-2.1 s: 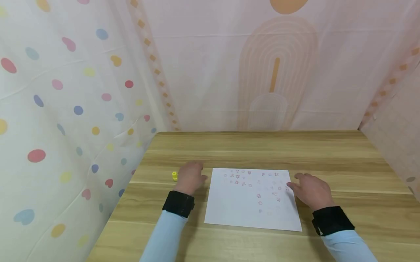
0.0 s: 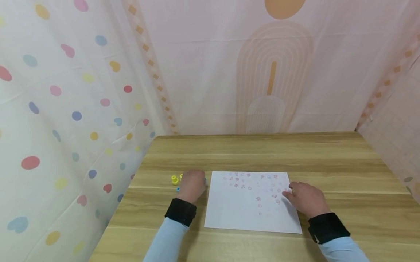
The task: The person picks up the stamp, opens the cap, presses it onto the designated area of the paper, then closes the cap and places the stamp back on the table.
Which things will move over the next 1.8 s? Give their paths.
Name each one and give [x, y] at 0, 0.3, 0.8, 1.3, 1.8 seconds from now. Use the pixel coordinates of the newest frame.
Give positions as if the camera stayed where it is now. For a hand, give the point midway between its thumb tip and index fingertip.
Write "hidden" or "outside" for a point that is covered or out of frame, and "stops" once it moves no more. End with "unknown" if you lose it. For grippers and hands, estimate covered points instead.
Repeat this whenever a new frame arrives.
blue stamp: [205, 182] [214, 181] [225, 180] [242, 180] [252, 183]
blue stamp cap: hidden hidden [229, 181] [246, 180] [257, 183]
left hand: [194, 181] [204, 181] [216, 179] [232, 180] [243, 185]
right hand: [277, 191] [275, 191] [273, 193] [268, 192] [260, 189]

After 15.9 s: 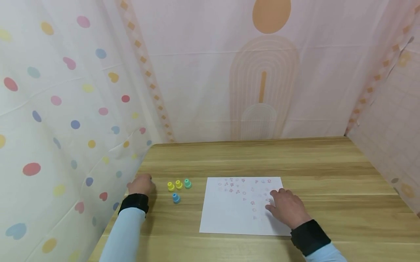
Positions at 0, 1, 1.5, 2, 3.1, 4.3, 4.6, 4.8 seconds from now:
yellow stamp: [171, 186] [172, 186] [171, 184] [170, 174] [193, 175] [224, 182] [232, 184] [238, 185]
yellow stamp cap: hidden hidden hidden hidden [195, 176] [228, 182] [235, 184] [241, 186]
left hand: [143, 181] [165, 183] [164, 183] [162, 175] [184, 175] [216, 182] [223, 185] [228, 186]
right hand: [259, 201] [259, 201] [259, 201] [260, 202] [258, 201] [257, 199] [256, 198] [253, 195]

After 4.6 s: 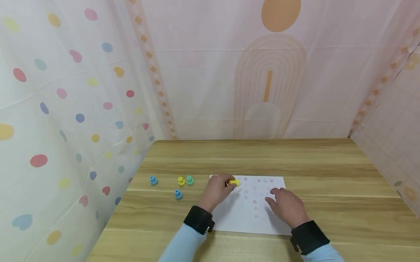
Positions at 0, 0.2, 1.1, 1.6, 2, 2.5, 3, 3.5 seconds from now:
yellow stamp: [234, 182] [240, 183] [259, 191] [259, 190] [249, 182] [240, 183] [240, 192] hidden
yellow stamp cap: [238, 183] [244, 184] [263, 191] [267, 189] [268, 189] [269, 189] [271, 190] hidden
left hand: [226, 183] [230, 184] [250, 192] [249, 190] [240, 182] [232, 184] [231, 193] [231, 193]
right hand: [259, 197] [255, 194] [251, 188] [255, 187] [257, 184] stops

